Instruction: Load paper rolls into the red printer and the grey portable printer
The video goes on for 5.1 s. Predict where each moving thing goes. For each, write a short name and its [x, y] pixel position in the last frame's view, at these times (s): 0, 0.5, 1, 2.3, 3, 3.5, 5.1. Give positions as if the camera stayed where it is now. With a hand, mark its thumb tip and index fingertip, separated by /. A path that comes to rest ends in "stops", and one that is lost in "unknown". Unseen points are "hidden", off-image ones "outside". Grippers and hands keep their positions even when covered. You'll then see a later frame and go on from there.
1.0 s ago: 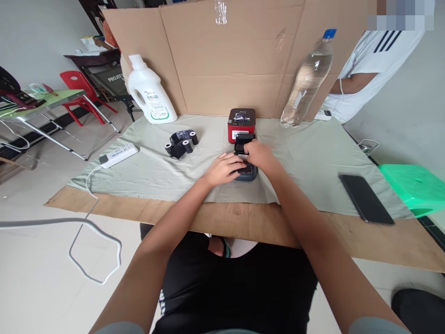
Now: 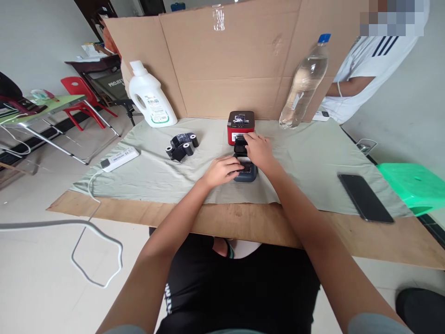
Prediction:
left hand: [239, 170]/[244, 170] [243, 177]/[242, 175] [238, 161]/[232, 162] [239, 160]/[232, 163] [240, 160]/[231, 161] [237, 159]/[234, 161] [234, 163]/[235, 167]
right hand: [249, 144]/[244, 137] [244, 161]/[238, 153] [242, 163]/[245, 154] [241, 160]/[238, 155] [246, 165]/[238, 155] [250, 162]/[243, 155] unknown

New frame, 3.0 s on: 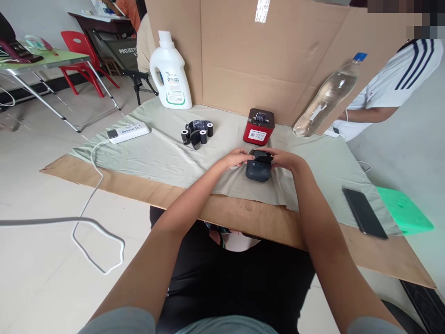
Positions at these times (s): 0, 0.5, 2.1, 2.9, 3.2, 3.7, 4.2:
red printer with black lid: [259, 127] [259, 127] [259, 127] [260, 127] [257, 138] [249, 158] [248, 159]
grey portable printer: [259, 167] [259, 167] hidden [288, 145] stops
left hand: [257, 158]/[248, 157] [254, 156]/[250, 158] [250, 159]/[250, 163] [253, 135]/[255, 117] [247, 154]/[247, 131] [236, 177]/[235, 152] [227, 198]/[224, 186]

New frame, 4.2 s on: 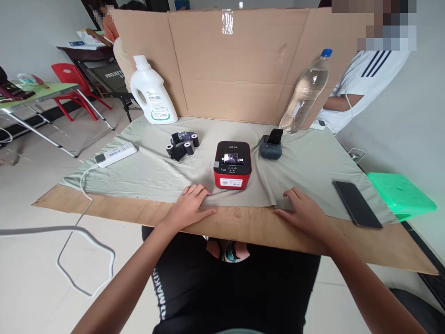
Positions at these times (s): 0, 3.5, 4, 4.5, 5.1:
left hand: [215, 208]/[212, 195] [218, 162]/[223, 149] [216, 165]/[222, 146] [217, 165]/[221, 146] [217, 165]/[212, 142]

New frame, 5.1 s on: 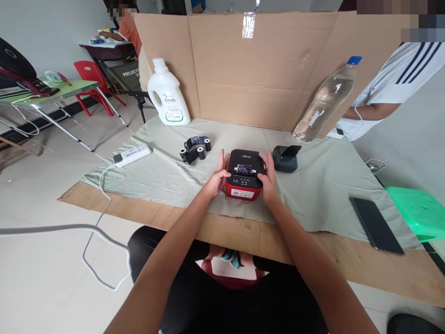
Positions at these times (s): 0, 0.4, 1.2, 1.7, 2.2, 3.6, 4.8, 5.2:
thin black printed paper roll: hidden hidden [247, 159] [250, 161] [249, 168] [236, 164] [221, 140] [227, 148]
left hand: [231, 175]/[225, 150] [230, 176]/[226, 148] [237, 173]/[240, 156] [238, 172]/[246, 163] [234, 169]/[244, 164] [230, 167]/[228, 163] [223, 128]/[216, 134] [225, 127]/[218, 131]
right hand: [258, 175]/[266, 152] [262, 169]/[256, 162] [269, 141]/[272, 149] [255, 161]/[261, 165] [250, 164]/[257, 168] [236, 167]/[233, 164] [177, 261]/[180, 260] [177, 258]/[186, 258]

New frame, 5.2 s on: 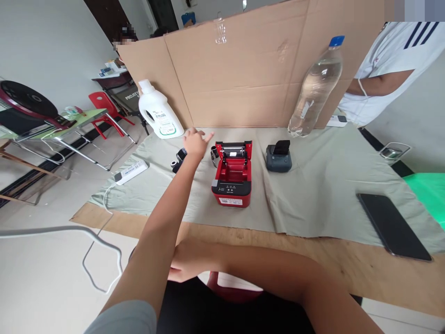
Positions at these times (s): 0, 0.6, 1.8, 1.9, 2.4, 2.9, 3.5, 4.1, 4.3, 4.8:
red printer with black lid: [232, 177] [232, 177] [232, 177] [232, 177] [232, 177] [230, 178] [233, 181] [232, 182] [232, 179] [241, 134]
black paper roll with white core: hidden [187, 163] [228, 175] [228, 174] [229, 177] [231, 178] hidden hidden hidden hidden
left hand: [210, 134]/[206, 139] [192, 160]/[193, 158] [229, 212]/[231, 200] [222, 201]/[229, 199] [220, 196]/[224, 198] [219, 196]/[222, 197] [217, 198]/[221, 198] [226, 198]/[215, 170] [229, 201]/[221, 171] [241, 143]/[238, 125]
right hand: [165, 274]/[174, 273] [159, 279]/[170, 276] [237, 174]/[232, 177] [237, 174]/[233, 178] [239, 174]/[235, 178] [236, 145]/[230, 148] [235, 174]/[240, 160] [247, 175]/[245, 168] [236, 204]/[247, 176] [247, 142]/[247, 129]

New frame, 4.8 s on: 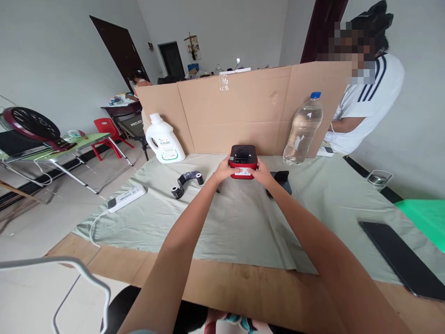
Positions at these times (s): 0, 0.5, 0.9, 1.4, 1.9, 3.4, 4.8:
grey portable printer: [281, 183] [281, 183] [276, 184] [253, 209] [250, 217] [251, 211] [247, 223]
left hand: [243, 171]/[239, 153] [243, 173]/[233, 158] [244, 222]/[249, 201] [238, 213]/[242, 196] [238, 218]/[245, 202] [237, 220]/[245, 206] [238, 220]/[249, 201]
right hand: [248, 169]/[248, 157] [248, 176]/[255, 162] [269, 190]/[292, 179] [248, 212]/[266, 196] [244, 220]/[265, 204] [243, 219]/[265, 200] [276, 199]/[265, 190]

